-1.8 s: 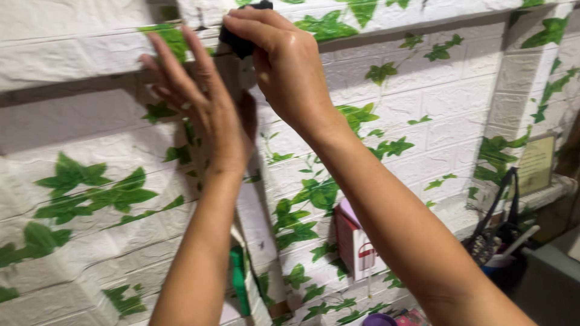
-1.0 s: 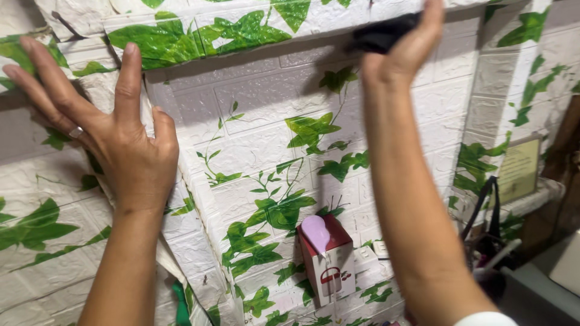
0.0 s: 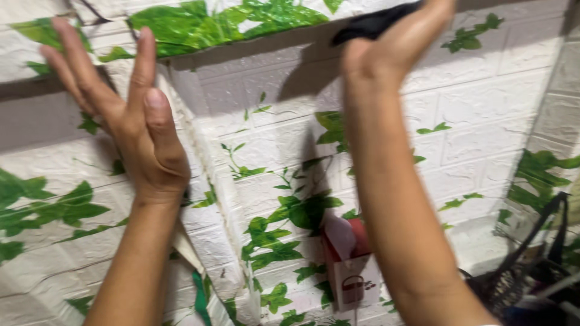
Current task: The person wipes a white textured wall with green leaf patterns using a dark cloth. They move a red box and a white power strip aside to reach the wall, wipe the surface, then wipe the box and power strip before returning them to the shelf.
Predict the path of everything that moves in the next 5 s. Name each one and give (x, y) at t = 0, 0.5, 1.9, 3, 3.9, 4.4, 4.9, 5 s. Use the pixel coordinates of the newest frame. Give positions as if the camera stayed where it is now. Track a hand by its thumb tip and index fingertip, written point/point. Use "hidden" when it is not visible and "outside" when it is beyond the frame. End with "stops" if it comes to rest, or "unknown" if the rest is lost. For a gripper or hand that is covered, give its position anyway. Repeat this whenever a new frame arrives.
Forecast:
dark cloth: (373, 24) (190, 70) (181, 103) (199, 78) (448, 44) (259, 58) (353, 42) (320, 46)
left hand: (156, 98)/(155, 51) (119, 106)/(114, 44) (112, 104)/(81, 49) (122, 104)/(87, 51) (140, 100)/(100, 50) (148, 98)/(108, 47) stops
right hand: outside (164, 59)/(187, 51) (190, 113)/(172, 75) (198, 55)/(192, 58) (459, 20)/(457, 12) (253, 96)/(247, 68) (337, 78)/(345, 38) (301, 86)/(306, 42)

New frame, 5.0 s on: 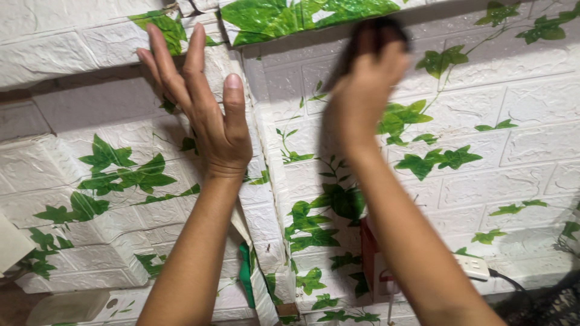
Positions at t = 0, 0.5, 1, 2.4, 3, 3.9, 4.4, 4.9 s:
dark cloth: (381, 38) (278, 64) (294, 59) (441, 81) (372, 55) (494, 24) outside outside
left hand: (233, 81)/(199, 38) (225, 84)/(195, 41) (238, 86)/(194, 52) (245, 99)/(210, 51) (237, 106)/(215, 57) (332, 69)/(324, 5) (408, 7)/outside (388, 17)/outside
right hand: (357, 77)/(368, 34) (288, 92)/(267, 67) (304, 92)/(284, 74) (430, 106)/(426, 68) (365, 78)/(358, 62) (471, 53)/(475, 27) outside outside

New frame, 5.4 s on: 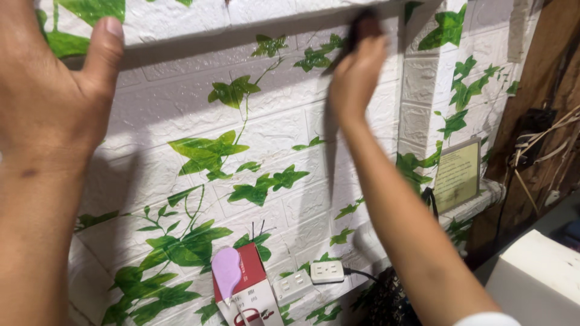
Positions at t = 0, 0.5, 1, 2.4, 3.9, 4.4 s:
dark cloth: (364, 29) (337, 30) (323, 28) (431, 7) (485, 12) outside
left hand: (95, 58)/(47, 19) (92, 60)/(43, 18) (91, 55)/(36, 19) (96, 65)/(62, 28) (103, 62)/(92, 69) (103, 64)/(92, 70)
right hand: (356, 53)/(367, 29) (329, 61)/(322, 44) (311, 52)/(321, 24) outside (483, 36)/outside (466, 21)/outside

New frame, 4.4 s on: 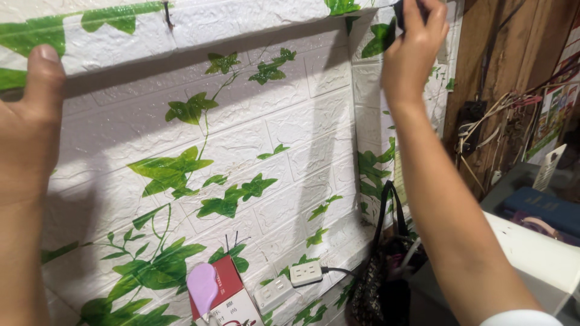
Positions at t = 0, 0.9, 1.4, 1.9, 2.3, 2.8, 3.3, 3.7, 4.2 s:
dark cloth: (408, 14) (373, 64) (332, 47) (212, 117) (292, 80) (287, 65) (243, 66) (333, 35) (340, 114)
left hand: (46, 90)/(34, 96) (57, 90)/(36, 90) (58, 94)/(40, 92) (58, 92)/(34, 85) (63, 95)/(33, 85) (48, 95)/(21, 95) (45, 93)/(41, 104) (49, 94)/(38, 96) (48, 87)/(32, 98)
right hand: (406, 34)/outside (355, 88)/(351, 93) (332, 65)/(334, 38) (250, 132)/(220, 109) (302, 70)/(309, 57) (288, 90)/(292, 63) (253, 94)/(245, 69) (338, 61)/(339, 25) (344, 126)/(346, 99)

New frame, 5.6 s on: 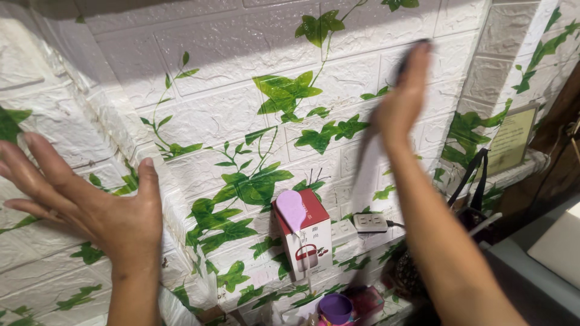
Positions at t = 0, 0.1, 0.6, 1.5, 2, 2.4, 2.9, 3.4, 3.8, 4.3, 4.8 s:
dark cloth: (412, 59) (360, 68) (404, 68) (380, 90) (381, 97) (378, 98) (248, 112) (247, 43) (285, 39) (134, 54) (166, 77)
left hand: (143, 176)/(34, 152) (141, 177)/(36, 151) (141, 174)/(47, 151) (145, 178)/(73, 160) (143, 178)/(71, 160) (145, 178)/(71, 156) (139, 174)/(61, 154) (140, 166)/(25, 154) (144, 166)/(24, 154) (136, 170)/(19, 153) (133, 171)/(17, 152)
right hand: (399, 89)/(416, 40) (360, 105)/(361, 55) (399, 87)/(398, 50) (375, 109)/(370, 85) (373, 114)/(366, 92) (374, 115)/(369, 93) (271, 135)/(251, 112) (249, 89)/(235, 47) (289, 86)/(269, 42) (162, 88)/(121, 54) (188, 108)/(158, 95)

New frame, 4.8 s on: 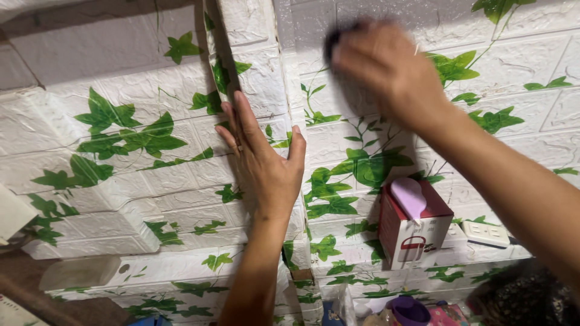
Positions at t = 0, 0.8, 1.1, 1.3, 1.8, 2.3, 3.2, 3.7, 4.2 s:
dark cloth: (344, 43) (323, 79) (422, 69) (402, 66) (285, 61) (247, 46) (227, 46) (204, 18) (233, 152)
white strap with cord and green piece: (285, 263) (285, 263) (285, 263) (285, 263) hidden hidden (251, 221) (247, 240) (219, 245)
left hand: (296, 128)/(236, 96) (297, 131)/(238, 97) (298, 131)/(239, 99) (299, 131)/(242, 98) (281, 135)/(236, 100) (243, 170)/(181, 126) (241, 200)/(206, 141) (209, 218)/(200, 166) (211, 211)/(210, 168)
right hand: (353, 76)/(335, 61) (346, 106)/(320, 92) (423, 96)/(405, 79) (405, 93)/(386, 81) (295, 76)/(291, 33) (262, 92)/(234, 60) (248, 86)/(209, 58) (231, 48)/(195, 14) (240, 165)/(215, 146)

